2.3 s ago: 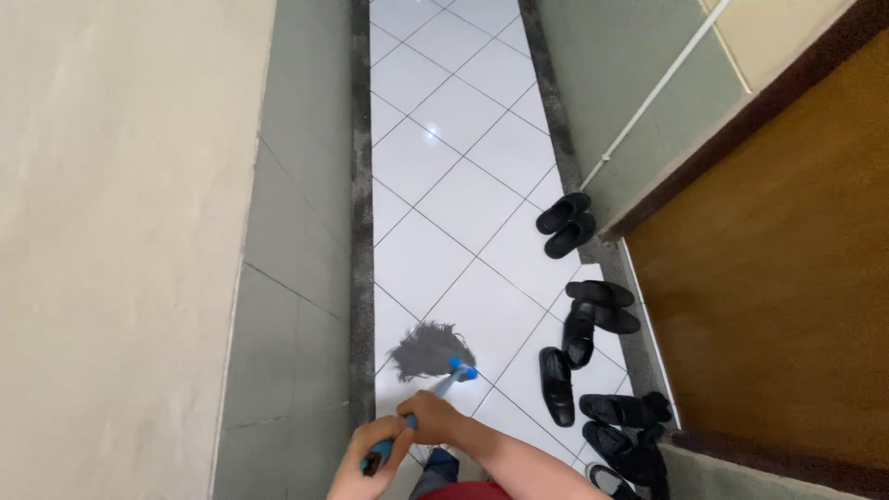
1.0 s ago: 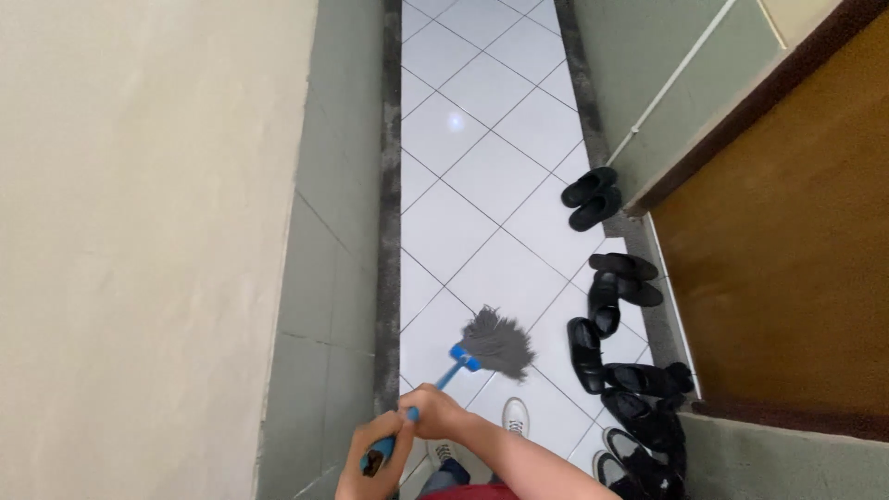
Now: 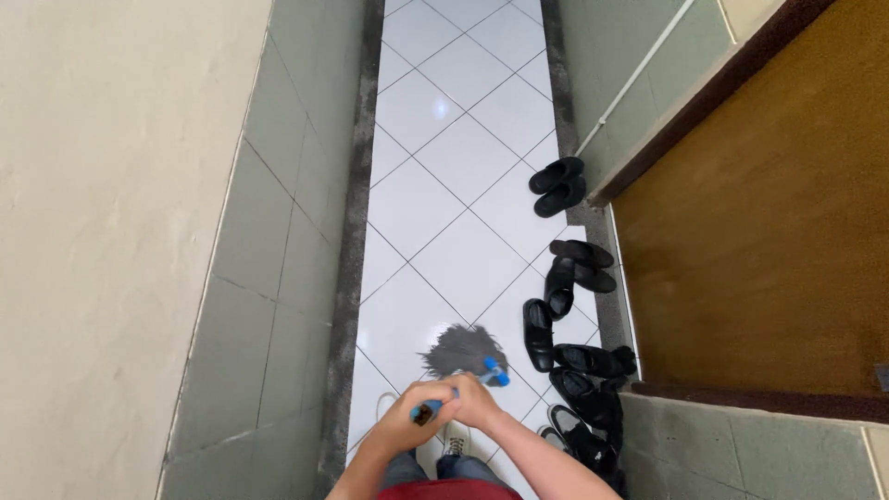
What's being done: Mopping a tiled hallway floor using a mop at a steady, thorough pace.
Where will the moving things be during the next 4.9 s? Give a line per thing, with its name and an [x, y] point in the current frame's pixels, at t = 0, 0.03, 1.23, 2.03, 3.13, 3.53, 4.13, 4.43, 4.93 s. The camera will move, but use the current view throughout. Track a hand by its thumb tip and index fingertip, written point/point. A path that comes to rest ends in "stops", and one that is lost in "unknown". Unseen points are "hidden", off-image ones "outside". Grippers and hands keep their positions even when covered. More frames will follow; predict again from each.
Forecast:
blue-handled mop with gray string head: [483, 376] [489, 380] [282, 472] outside outside outside outside outside outside
left hand: [459, 401]/[432, 417] [467, 405]/[441, 419] outside outside outside outside outside outside outside
right hand: [444, 401]/[445, 405] [452, 402]/[451, 408] outside outside outside outside outside outside outside

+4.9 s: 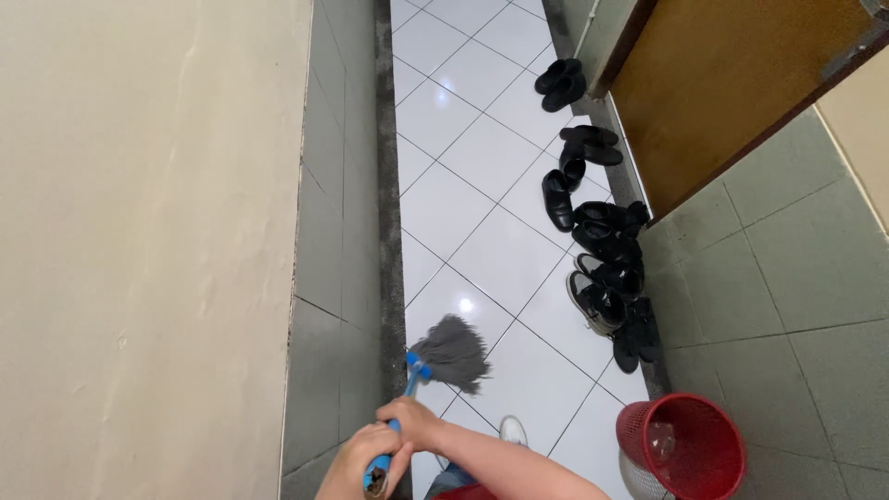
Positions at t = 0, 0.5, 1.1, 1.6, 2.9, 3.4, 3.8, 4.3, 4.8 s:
blue-handled mop with gray string head: [413, 382] [495, 399] [654, 424] [534, 479] outside outside outside outside outside
left hand: [416, 443]/[388, 467] [468, 464]/[472, 458] [615, 471]/[607, 481] outside outside outside outside outside outside
right hand: [388, 437]/[397, 430] [450, 440]/[461, 438] [577, 432]/[593, 441] outside outside outside outside outside outside

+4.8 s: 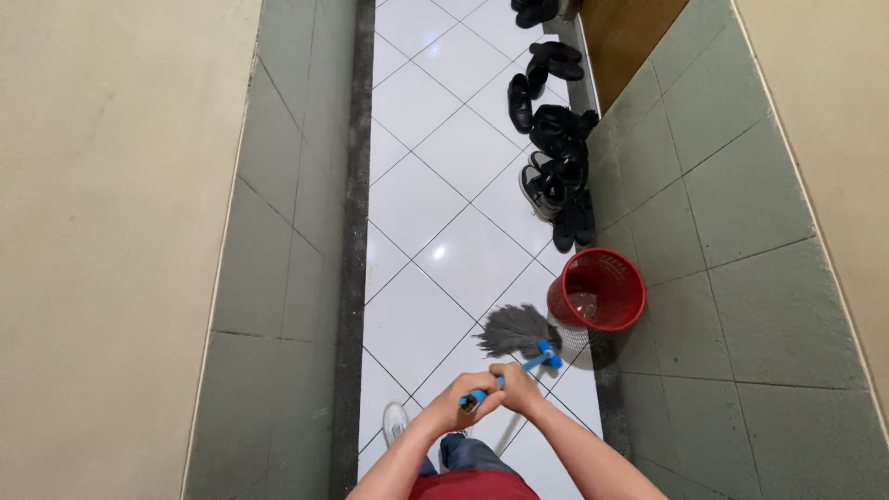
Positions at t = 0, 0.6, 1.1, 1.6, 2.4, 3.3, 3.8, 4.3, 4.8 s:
blue-handled mop with gray string head: [535, 362] [432, 404] [306, 439] [471, 442] [594, 481] outside outside outside outside
left hand: [501, 395]/[489, 405] [387, 466]/[362, 481] [293, 497]/outside [428, 489]/outside outside outside outside outside outside
right hand: [494, 388]/[504, 385] [390, 432]/[397, 433] [279, 478]/[294, 480] [413, 465]/[426, 466] [518, 492]/[522, 491] outside outside outside outside

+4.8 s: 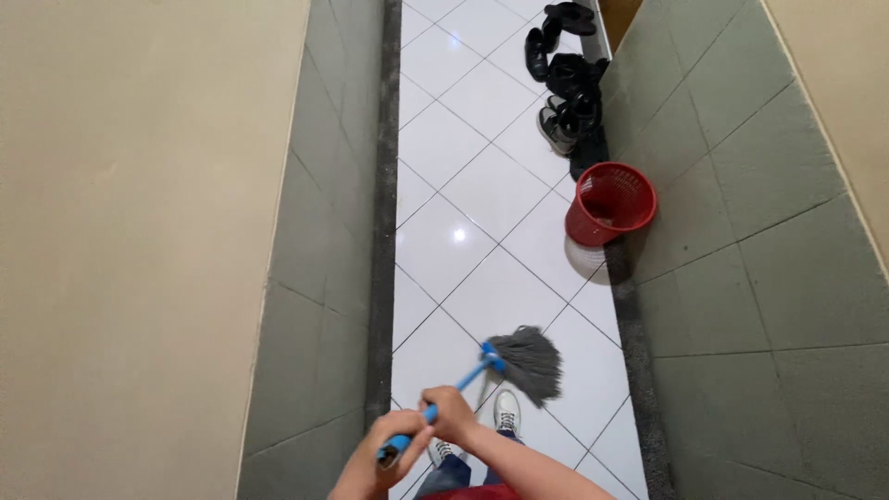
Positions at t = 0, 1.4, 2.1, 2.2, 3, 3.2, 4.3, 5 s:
blue-handled mop with gray string head: [476, 371] [681, 468] outside outside outside outside outside outside
left hand: [434, 429]/[414, 447] [624, 498]/outside outside outside outside outside outside outside
right hand: [422, 415]/[427, 415] [591, 460]/[607, 471] outside outside outside outside outside outside

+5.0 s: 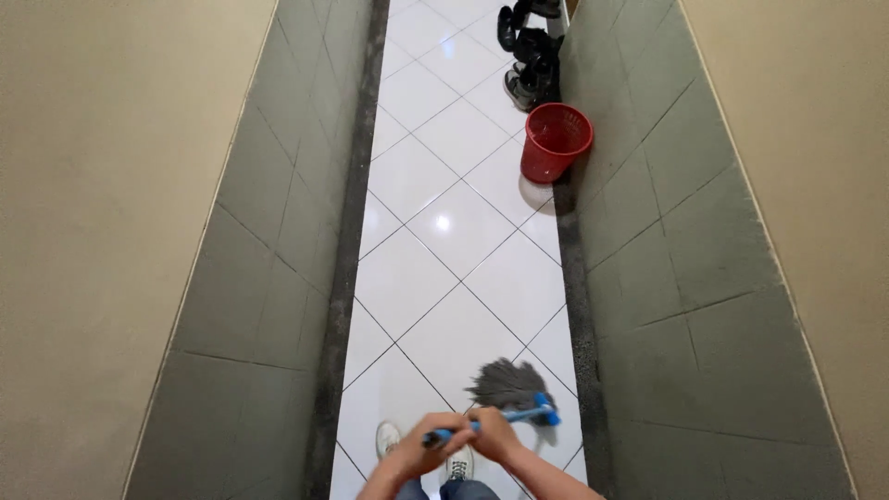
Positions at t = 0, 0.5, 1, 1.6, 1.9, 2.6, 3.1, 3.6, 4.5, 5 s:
blue-handled mop with gray string head: [525, 414] [548, 452] [338, 475] outside outside outside outside outside outside outside
left hand: [471, 433]/[471, 439] [483, 482]/[480, 488] outside outside outside outside outside outside outside outside
right hand: [465, 429]/[469, 434] [486, 459]/[498, 463] outside outside outside outside outside outside outside outside

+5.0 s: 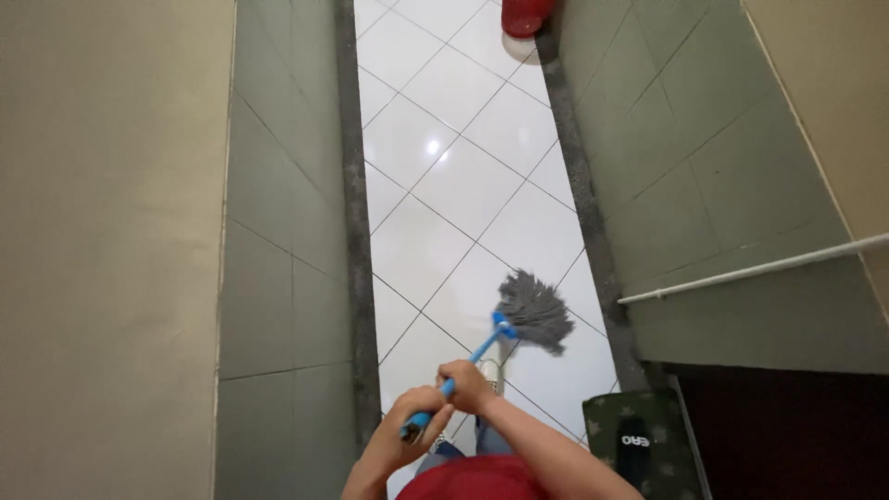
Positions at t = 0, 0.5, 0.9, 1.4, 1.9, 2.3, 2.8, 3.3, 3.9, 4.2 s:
blue-handled mop with gray string head: [488, 343] [384, 407] [489, 413] [628, 442] [586, 486] outside outside outside outside outside
left hand: [452, 408]/[437, 424] [357, 455]/[342, 483] [430, 472]/[421, 490] [572, 476]/[575, 484] outside outside outside outside outside outside
right hand: [441, 389]/[445, 388] [344, 456]/[348, 454] [428, 449]/[438, 451] [553, 447]/[567, 453] outside outside outside outside outside outside

